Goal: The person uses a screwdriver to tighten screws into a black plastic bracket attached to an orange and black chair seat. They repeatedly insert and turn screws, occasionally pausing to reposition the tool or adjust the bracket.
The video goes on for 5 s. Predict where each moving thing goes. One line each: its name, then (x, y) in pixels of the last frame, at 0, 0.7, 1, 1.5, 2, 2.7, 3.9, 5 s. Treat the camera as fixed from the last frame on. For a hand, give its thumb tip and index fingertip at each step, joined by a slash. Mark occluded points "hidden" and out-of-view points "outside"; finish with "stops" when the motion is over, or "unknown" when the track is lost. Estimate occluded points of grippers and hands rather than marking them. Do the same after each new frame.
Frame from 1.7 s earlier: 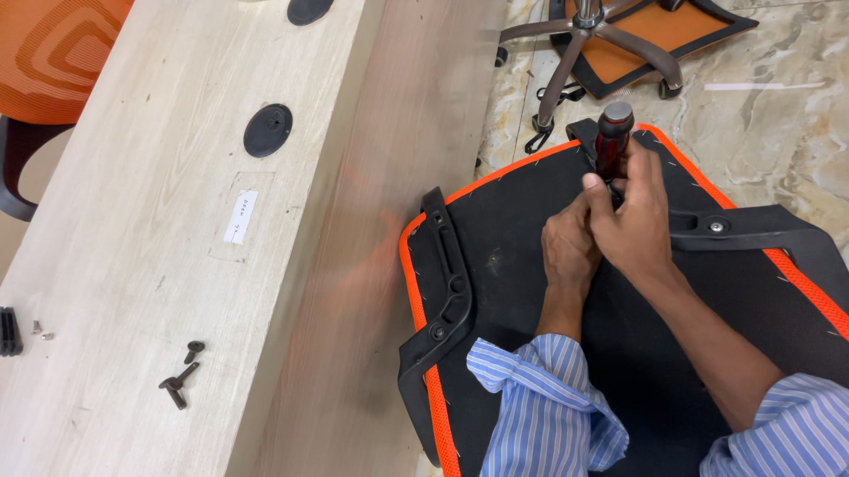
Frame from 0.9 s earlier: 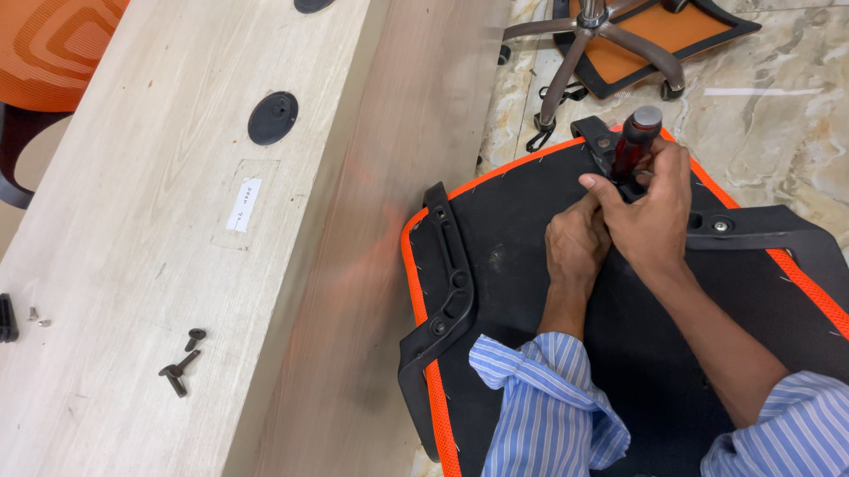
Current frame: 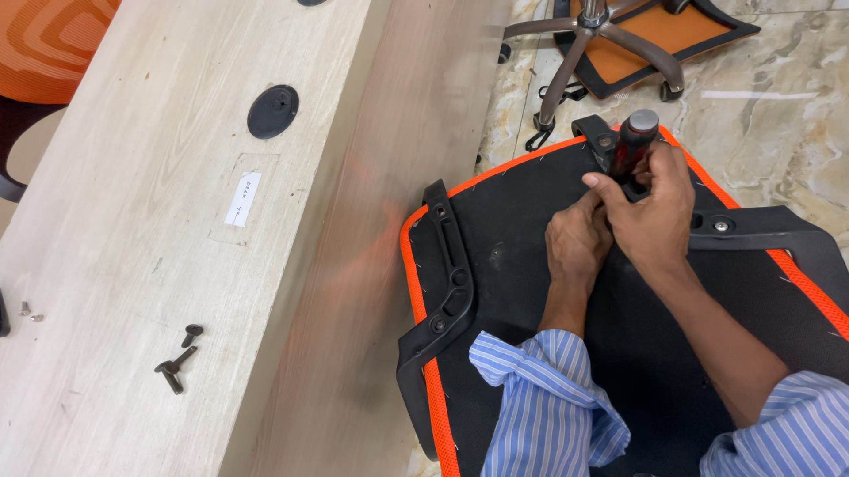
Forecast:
left hand: (605, 207)/(604, 198) (602, 203)/(602, 204) (599, 206)/(599, 207) (617, 204)/(614, 188) (613, 200)/(608, 188) (627, 209)/(623, 191) (607, 205)/(605, 194) (608, 202)/(603, 201)
right hand: (588, 180)/(631, 155) (583, 180)/(615, 158) (583, 181)/(624, 142) (612, 170)/(631, 132) (609, 171)/(653, 133) (621, 173)/(647, 130) (590, 179)/(625, 147) (597, 177)/(649, 132)

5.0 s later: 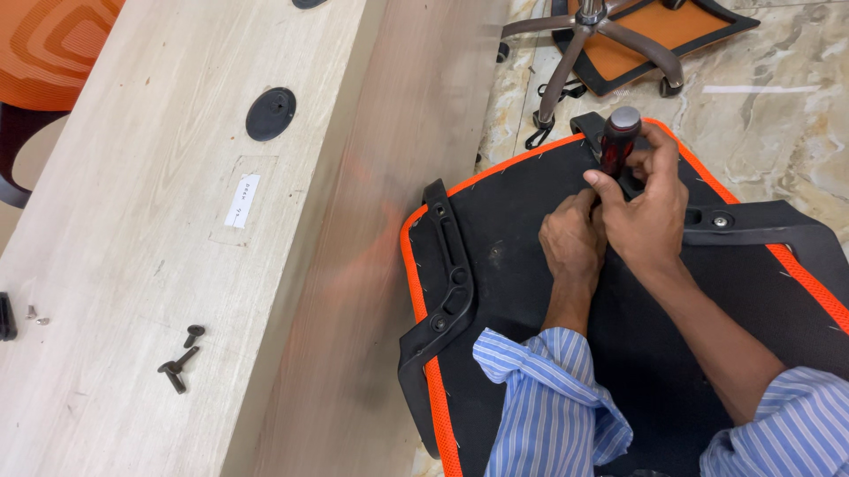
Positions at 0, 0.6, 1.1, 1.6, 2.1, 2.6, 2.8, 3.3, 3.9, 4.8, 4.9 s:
screwdriver with red and black handle: (614, 155) (631, 154) (628, 151) (632, 147) (618, 151) (618, 163) (637, 156) (629, 162) (615, 153) (618, 164) (605, 162)
left hand: (601, 201)/(597, 200) (602, 203)/(598, 197) (614, 205)/(610, 187) (605, 203)/(595, 189) (610, 204)/(608, 200) (609, 206)/(602, 211) (612, 205)/(611, 191) (604, 202)/(601, 198) stops
right hand: (588, 176)/(639, 130) (590, 175)/(626, 144) (604, 169)/(636, 131) (608, 167)/(638, 137) (597, 172)/(626, 142) (590, 177)/(630, 142) (606, 168)/(630, 149) (591, 171)/(622, 150) (587, 178)/(624, 147) (575, 179)/(601, 155) (571, 182)/(609, 151)

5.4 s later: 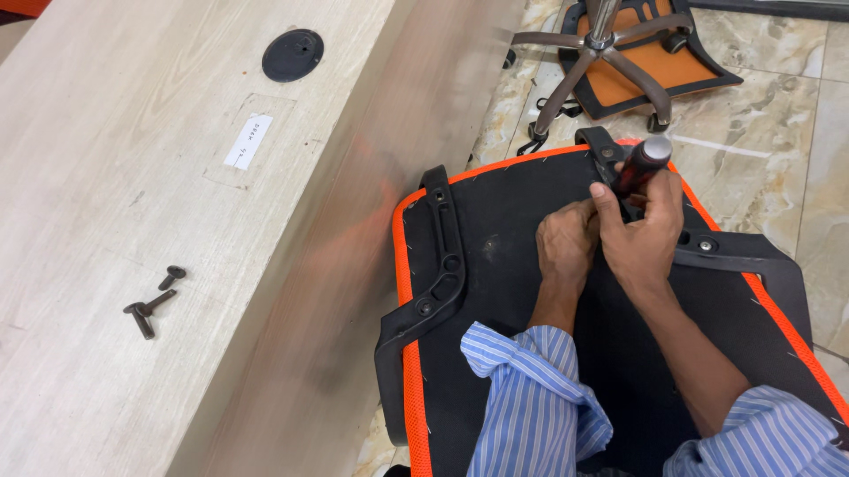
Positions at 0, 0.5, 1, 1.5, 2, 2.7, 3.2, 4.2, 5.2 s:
screwdriver with red and black handle: (631, 179) (647, 171) (644, 187) (652, 199) (648, 181) (645, 180) (632, 194) (625, 178) (641, 174)
left hand: (604, 208)/(602, 205) (602, 214)/(606, 202) (600, 210)/(603, 202) (591, 214)/(599, 204) (603, 214)/(596, 208) (607, 215)/(598, 208) (598, 209)/(595, 211) (602, 213)/(596, 225) (612, 214)/(596, 212)
right hand: (594, 188)/(622, 171) (619, 181)/(641, 162) (609, 190)/(640, 172) (620, 198)/(653, 177) (620, 187)/(661, 171) (623, 186)/(661, 164) (595, 195)/(637, 163) (586, 200)/(637, 179) (621, 187)/(647, 163)

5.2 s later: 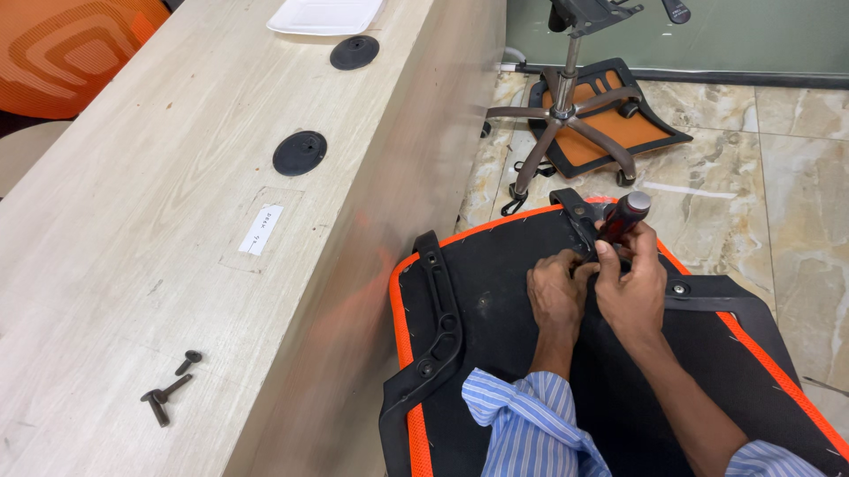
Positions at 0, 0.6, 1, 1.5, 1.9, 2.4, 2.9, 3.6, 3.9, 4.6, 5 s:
screwdriver with red and black handle: (616, 228) (619, 238) (616, 229) (610, 234) (613, 229) (611, 236) (615, 230) (615, 232) (620, 230) (624, 233) (630, 241)
left hand: (594, 266)/(579, 264) (587, 259)/(585, 257) (593, 261)/(581, 259) (582, 257)/(583, 263) (590, 256)/(590, 247) (587, 262)/(582, 260) (590, 262)/(589, 254) (590, 260)/(591, 250) (585, 261)/(585, 256) stops
right hand: (599, 243)/(619, 220) (583, 245)/(611, 219) (600, 245)/(620, 223) (579, 247)/(604, 218) (600, 243)/(615, 223) (582, 244)/(617, 224) (592, 243)/(612, 218) (591, 242)/(613, 228) (590, 239)/(615, 215) (596, 241)/(616, 224) (598, 238)/(624, 229)

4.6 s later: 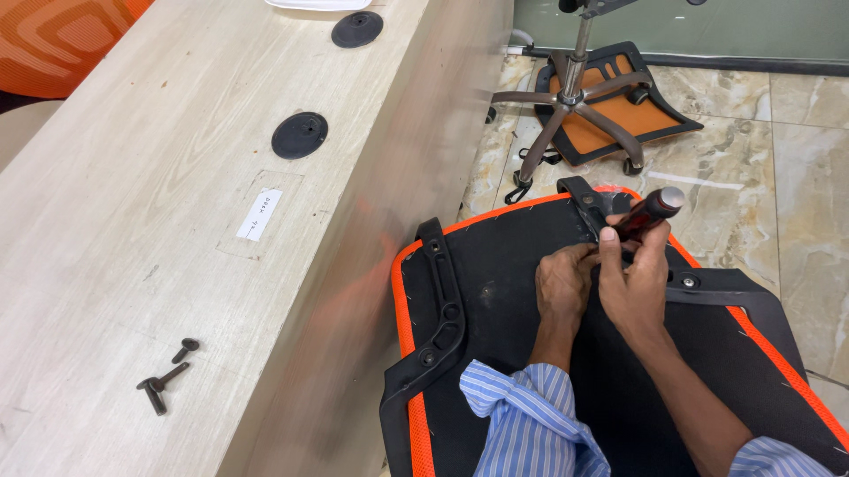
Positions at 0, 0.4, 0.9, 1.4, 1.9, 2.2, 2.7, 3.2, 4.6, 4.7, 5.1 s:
right hand: (605, 232)/(626, 214) (607, 229)/(634, 220) (602, 228)/(628, 213) (601, 232)/(628, 217) (612, 235)/(646, 208) (596, 234)/(638, 208) (618, 228)/(655, 201) (597, 238)/(651, 205) (600, 235)/(649, 207) (603, 234)/(657, 205) (605, 233)/(630, 205)

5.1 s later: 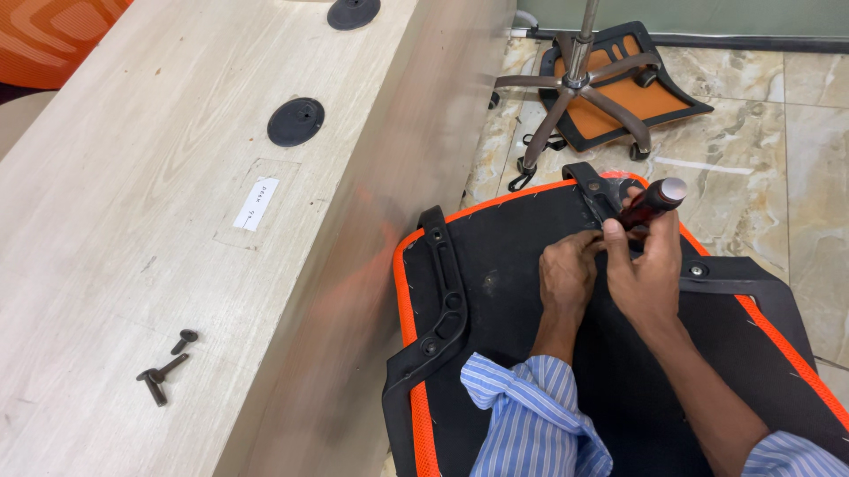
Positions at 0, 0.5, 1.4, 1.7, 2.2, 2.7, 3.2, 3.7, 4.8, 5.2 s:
screwdriver with red and black handle: (637, 213) (622, 214) (627, 218) (628, 222) (629, 220) (618, 218) (628, 224) (618, 214) (627, 228) (624, 212)
right hand: (608, 221)/(634, 191) (600, 223)/(649, 186) (601, 223)/(626, 200) (593, 227)/(620, 195) (601, 226)/(630, 193) (598, 226)/(640, 189) (595, 225)/(624, 194) (604, 227)/(630, 193) (590, 228)/(635, 194) (603, 216)/(624, 188)

